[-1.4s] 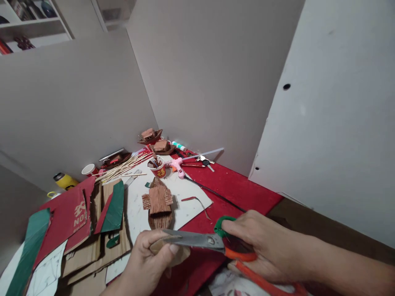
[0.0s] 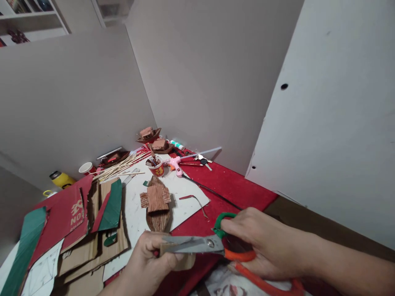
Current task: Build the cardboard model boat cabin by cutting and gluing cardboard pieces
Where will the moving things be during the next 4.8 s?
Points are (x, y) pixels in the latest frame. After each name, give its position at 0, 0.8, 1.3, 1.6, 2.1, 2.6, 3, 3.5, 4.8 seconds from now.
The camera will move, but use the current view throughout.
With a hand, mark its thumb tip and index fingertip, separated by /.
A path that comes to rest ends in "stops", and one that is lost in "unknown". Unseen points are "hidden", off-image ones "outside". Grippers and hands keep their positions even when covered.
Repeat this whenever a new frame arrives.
scissors with green and orange handles: (220, 245) (231, 183) (232, 187) stops
rounded cardboard piece with green back: (180, 259) (188, 280) (147, 245) (132, 270) outside outside (151, 249) (157, 223) (158, 215)
thin curved cardboard offcut: (196, 197) (196, 197) (181, 203) hidden hidden hidden hidden hidden hidden
left hand: (186, 249)/(177, 272) (194, 260)/(168, 273) (145, 225)/(145, 247) (129, 244)/(129, 268) outside outside/(112, 292) (146, 241)/(148, 233) (155, 222)/(157, 221) (150, 216)/(151, 223)
right hand: (227, 264)/(242, 247) (233, 190)/(244, 194) (196, 219)/(189, 203) outside/(178, 253) unknown

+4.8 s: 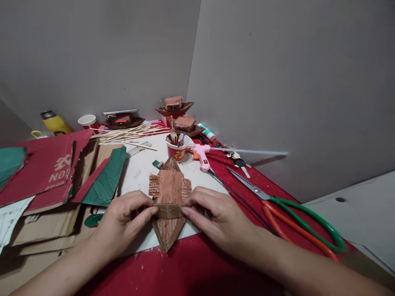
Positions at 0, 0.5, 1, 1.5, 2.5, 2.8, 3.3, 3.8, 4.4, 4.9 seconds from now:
rounded cardboard piece with green back: (169, 211) (170, 207) (172, 206) (171, 206) (165, 214) (153, 203) (121, 211) (134, 245) (149, 267) (196, 235)
pink hot glue gun: (201, 155) (201, 155) (201, 155) (201, 155) (199, 150) (206, 149) (237, 147) (324, 179) (240, 197) hidden
thin red stick tool: (218, 159) (218, 159) (218, 159) (218, 159) hidden hidden hidden (249, 189) (207, 191) (197, 182)
left hand: (156, 208)/(155, 217) (158, 206)/(160, 206) (155, 203)/(160, 203) (154, 204)/(158, 205) (152, 209)/(150, 216) (139, 195)/(133, 199) (132, 197)/(133, 197) (151, 210)/(144, 218) (175, 221)/(178, 203) (227, 195)/(220, 208)
right hand: (185, 207)/(187, 217) (185, 206)/(189, 216) (192, 199)/(187, 205) (189, 203)/(184, 208) (197, 158)/(201, 156) (203, 159)/(206, 157) (236, 163)/(244, 161) (285, 209)/(289, 197) (249, 225)/(233, 216) unknown

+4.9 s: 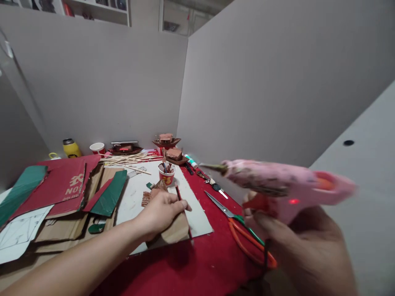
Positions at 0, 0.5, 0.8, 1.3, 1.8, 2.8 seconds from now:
rounded cardboard piece with green back: (174, 229) (135, 237) (131, 262) (141, 265) (144, 266) (145, 266)
pink hot glue gun: (284, 187) (241, 217) (224, 230) (195, 246) (189, 246) (191, 245)
thin red stick tool: (181, 200) (199, 206) stops
left hand: (193, 203)/(189, 212) (161, 204)/(154, 213) (149, 227)/(145, 234) (157, 231)/(152, 243) stops

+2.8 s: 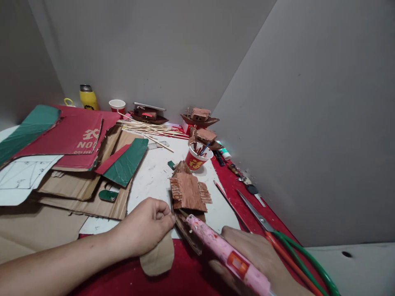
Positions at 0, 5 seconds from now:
rounded cardboard piece with green back: (157, 256) (148, 238)
pink hot glue gun: (227, 255) (263, 198)
left hand: (176, 217)/(169, 229) (167, 204)/(166, 231)
right hand: (209, 254)/(222, 256) (254, 201)/(250, 200)

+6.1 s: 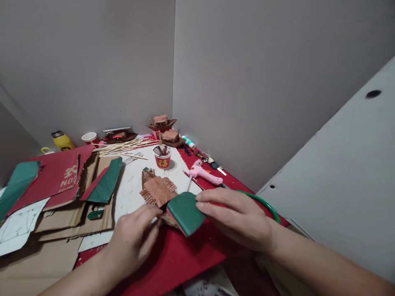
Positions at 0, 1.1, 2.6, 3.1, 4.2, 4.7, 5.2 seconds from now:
rounded cardboard piece with green back: (185, 213) (155, 205) (157, 201) (157, 199) (157, 198) (152, 201) (152, 204)
cardboard model boat with side flaps: (159, 192) (159, 192) (159, 192) (159, 192) (154, 190) (148, 193) (148, 197)
left hand: (156, 221)/(165, 215) (132, 215)/(139, 209) (145, 202)/(148, 203) (150, 201)/(151, 193) (153, 200)/(153, 181) (149, 189)/(153, 182) (149, 191)/(156, 181)
right hand: (206, 207)/(195, 207) (163, 202)/(162, 204) (163, 197)/(166, 200) (163, 196)/(166, 199) (160, 202)/(149, 172) (160, 199)/(155, 191) (157, 198)/(162, 202)

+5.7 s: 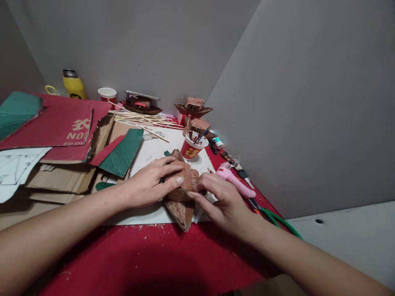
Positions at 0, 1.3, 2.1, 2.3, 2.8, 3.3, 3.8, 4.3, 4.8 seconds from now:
cardboard model boat with side flaps: (180, 186) (185, 183) (190, 183) (188, 182) (186, 182) stops
left hand: (183, 180)/(189, 169) (181, 184)/(184, 165) (185, 189)/(185, 162) (181, 192)/(186, 161) (177, 190)/(187, 164) (172, 192)/(190, 163) (174, 195)/(185, 164) (181, 183)/(183, 165) (180, 183)/(184, 164)
right hand: (191, 191)/(198, 200) (193, 192)/(201, 197) (191, 198)/(189, 159) (187, 196)/(184, 155) (184, 194)/(181, 154) (183, 194)/(178, 156) (197, 194)/(192, 169) (193, 190)/(195, 196) (195, 192)/(196, 193)

